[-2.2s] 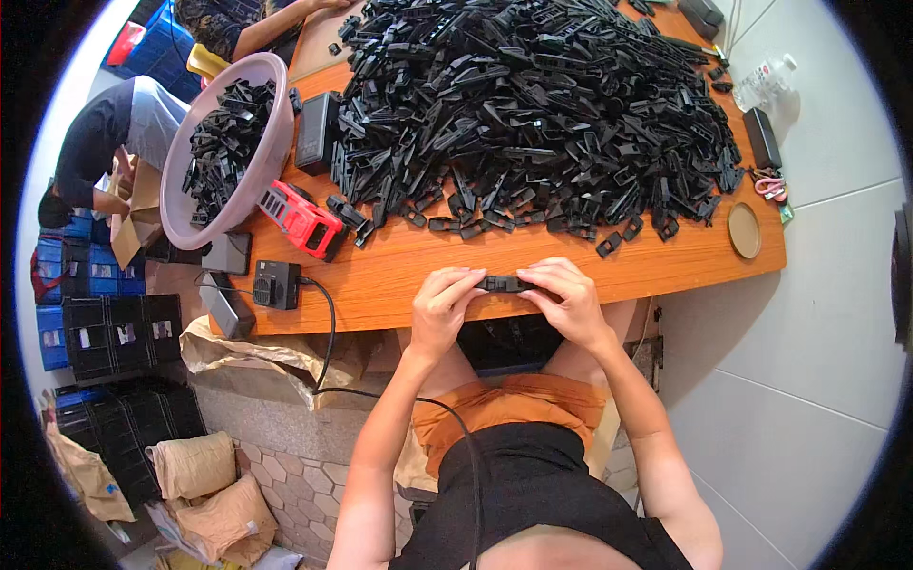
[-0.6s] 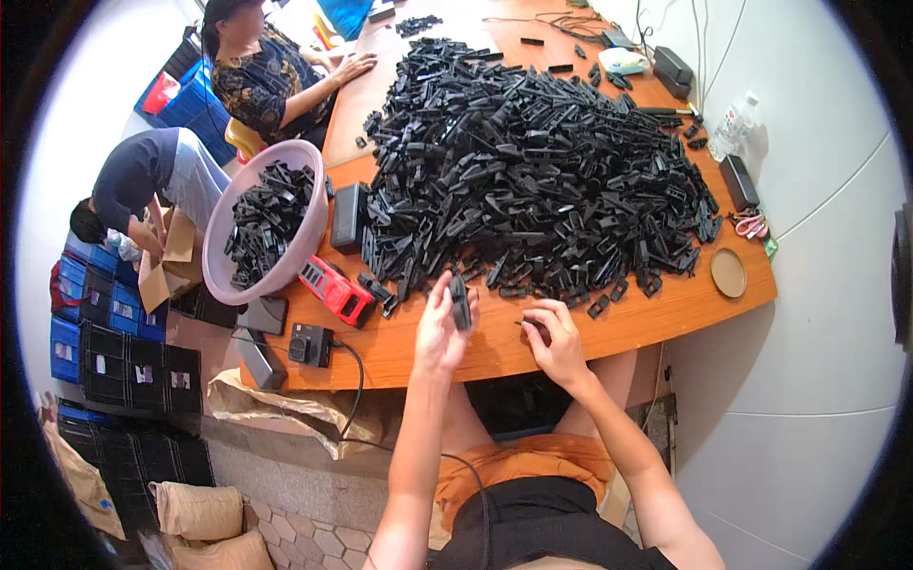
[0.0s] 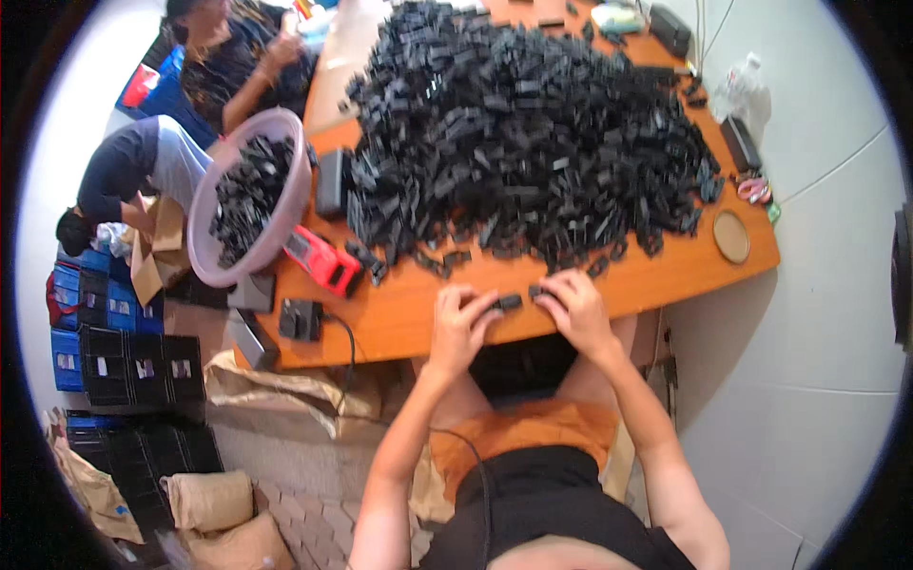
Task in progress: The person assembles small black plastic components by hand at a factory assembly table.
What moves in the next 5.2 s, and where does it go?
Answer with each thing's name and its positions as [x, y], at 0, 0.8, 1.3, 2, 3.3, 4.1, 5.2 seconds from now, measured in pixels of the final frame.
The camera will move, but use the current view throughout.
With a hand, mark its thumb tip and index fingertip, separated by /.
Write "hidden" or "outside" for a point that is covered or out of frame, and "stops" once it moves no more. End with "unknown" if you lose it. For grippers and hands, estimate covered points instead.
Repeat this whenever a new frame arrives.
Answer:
small black plastic clip: [541, 292] [520, 316] hidden hidden hidden hidden hidden
long black plastic piece: hidden hidden hidden [482, 292] [498, 318] [505, 327] [505, 327]
small black plastic clip: hidden hidden hidden [519, 268] [508, 321] hidden hidden
long black plastic piece: hidden hidden hidden hidden hidden [425, 294] [486, 300]
small black plastic clip: hidden hidden hidden hidden hidden [518, 276] [497, 298]
left hand: [494, 315]/[491, 293] [495, 323]/[493, 308] [488, 242]/[481, 229] [471, 314]/[474, 299] [492, 331]/[493, 312] [414, 313]/[417, 303] [471, 308]/[467, 296]
right hand: [541, 301]/[543, 283] [521, 326]/[520, 308] [512, 289]/[511, 270] [507, 280]/[509, 262] [518, 323]/[511, 309] [527, 284]/[520, 267] [502, 305]/[496, 291]

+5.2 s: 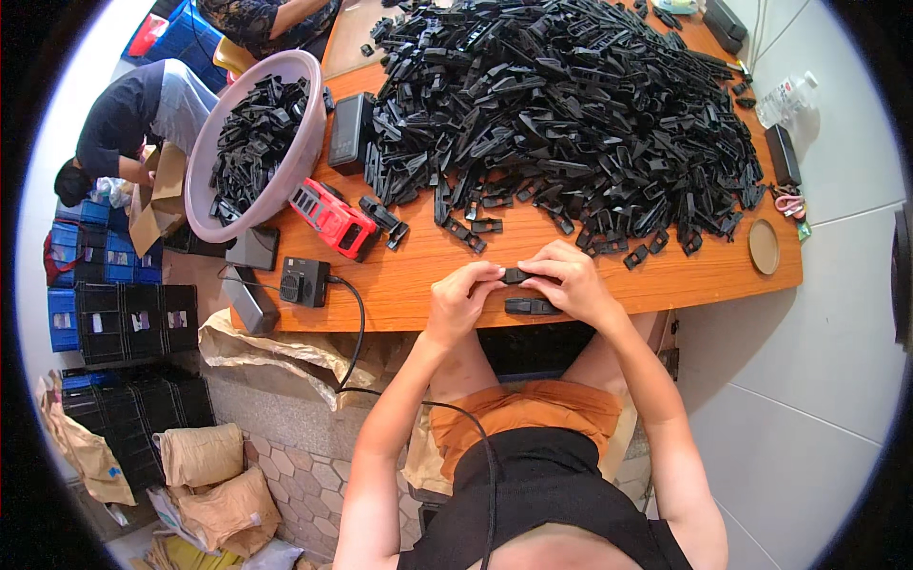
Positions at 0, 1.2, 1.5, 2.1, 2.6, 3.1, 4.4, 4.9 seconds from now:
long black plastic piece: [514, 275] [522, 295] [522, 295] [522, 295] [525, 321] hidden hidden hidden
long black plastic piece: hidden [459, 231] [495, 256] [506, 259] [524, 300] hidden hidden hidden
small black plastic clip: hidden [506, 225] [524, 246] [517, 258] hidden hidden hidden hidden
left hand: [495, 281]/[492, 267] [458, 234]/[436, 200] [489, 264]/[477, 252] [486, 266]/[484, 250] [511, 309]/[514, 293] [451, 253]/[437, 229] [450, 190]/[439, 175] [430, 221]/[417, 203]
right hand: [529, 282]/[525, 265] [512, 232]/[504, 214] [522, 258]/[522, 238] [534, 266]/[522, 246] [534, 311]/[532, 289] [579, 274]/[580, 260] [481, 293]/[479, 270] [445, 311]/[439, 299]

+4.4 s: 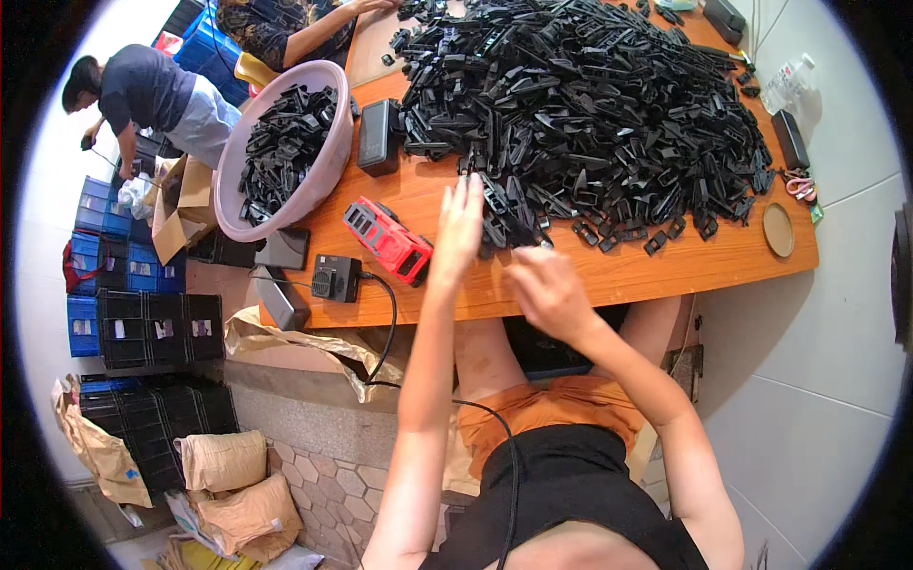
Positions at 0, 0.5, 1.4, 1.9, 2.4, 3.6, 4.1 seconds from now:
red toy truck: [387, 241] [376, 221] [377, 228] stops
long black plastic piece: hidden hidden [533, 292] [543, 292] [548, 331] hidden hidden
small black plastic clip: hidden [552, 271] [564, 281] [557, 293] hidden hidden hidden
small black plastic clip: hidden hidden hidden hidden hidden [565, 267] [539, 287]
left hand: [481, 187]/[468, 175] [462, 217]/[449, 201] [514, 302]/[520, 282] [517, 303]/[522, 286] [530, 281]/[532, 257] [516, 295]/[521, 276] [505, 298]/[508, 278]
right hand: [513, 284]/[510, 262] [478, 302]/[473, 291] [563, 290]/[558, 268] [561, 305]/[563, 280] [568, 322]/[561, 300] [563, 283]/[569, 269] [553, 299]/[547, 281]

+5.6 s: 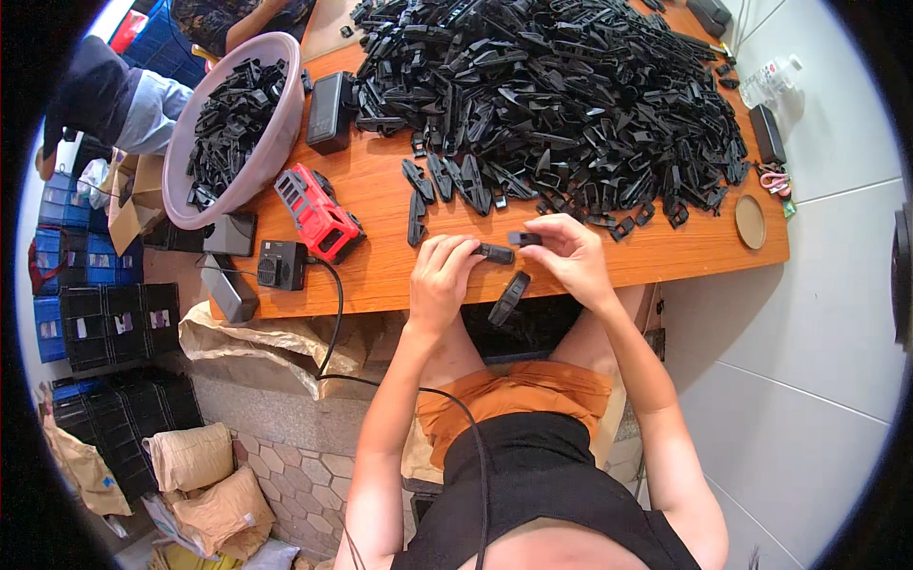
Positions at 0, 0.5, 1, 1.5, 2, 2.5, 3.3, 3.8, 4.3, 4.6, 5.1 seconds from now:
long black plastic piece: [417, 219] [417, 219] [417, 219] [427, 242] [456, 255] [494, 264] [494, 315] hidden hidden hidden hidden
small black plastic clip: hidden hidden hidden hidden [526, 238] [514, 261] hidden hidden hidden hidden hidden
long black plastic piece: hidden hidden hidden hidden hidden hidden hidden [479, 194] [484, 261] stops
small black plastic clip: hidden hidden hidden hidden hidden hidden hidden [565, 230] [544, 236] [525, 251] [503, 266]
left hand: [473, 258]/[472, 242] [478, 262]/[478, 246] [463, 251]/[459, 229] [441, 264]/[425, 245] [436, 255]/[455, 231] [474, 273]/[478, 255] [452, 216]/[471, 193] [469, 209]/[497, 190] [457, 269]/[485, 244] [462, 264]/[469, 238] [465, 268]/[467, 248]
right hand: [527, 247]/[524, 229] [528, 258]/[524, 239] [525, 263]/[519, 244] [543, 250]/[550, 238] [529, 248]/[533, 233] [510, 274]/[507, 251] [525, 314]/[513, 298] [551, 232]/[562, 216] [546, 245]/[549, 227] [520, 262]/[521, 239] [515, 278]/[515, 258]

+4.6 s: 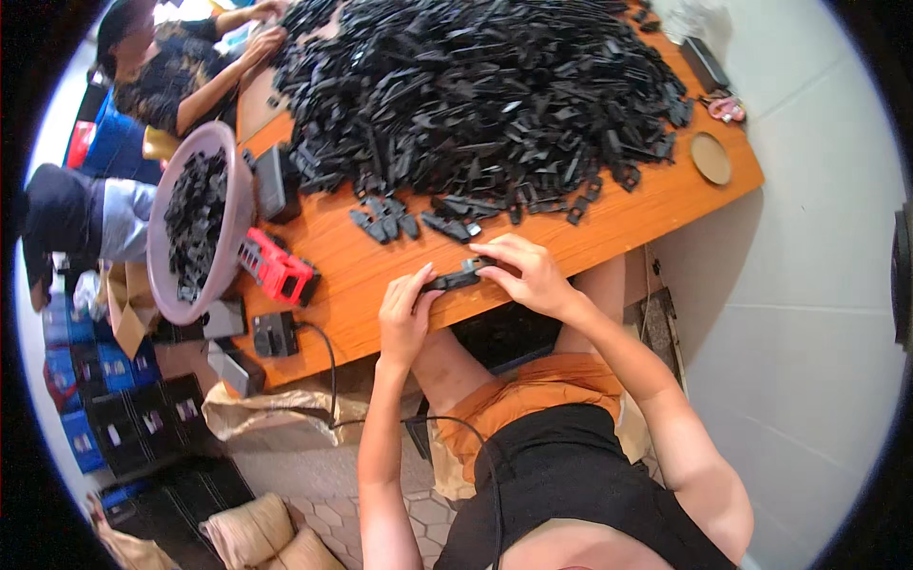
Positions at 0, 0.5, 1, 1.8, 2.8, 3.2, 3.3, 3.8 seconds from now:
long black plastic piece: [451, 281] [453, 285] [485, 333] hidden hidden hidden hidden hidden
small black plastic clip: [482, 264] [468, 283] hidden hidden hidden hidden hidden hidden
long black plastic piece: hidden hidden [364, 226] [370, 251] [375, 266] stops
long black plastic piece: [445, 227] [445, 227] [445, 227] [441, 260] [420, 275] [424, 287] [432, 287] [439, 287]
left hand: [432, 292]/[429, 266] [434, 295]/[429, 276] [392, 266]/[388, 241] [383, 272]/[367, 261] [422, 292]/[406, 279] [417, 305]/[405, 289] [421, 303]/[411, 284] [426, 302]/[419, 281]
right hand: [481, 275]/[475, 253] [481, 291]/[475, 272] [507, 327]/[495, 312] [460, 274]/[458, 263] [457, 257]/[459, 245] [474, 285]/[469, 271] [471, 276]/[465, 260] [466, 288]/[456, 269]

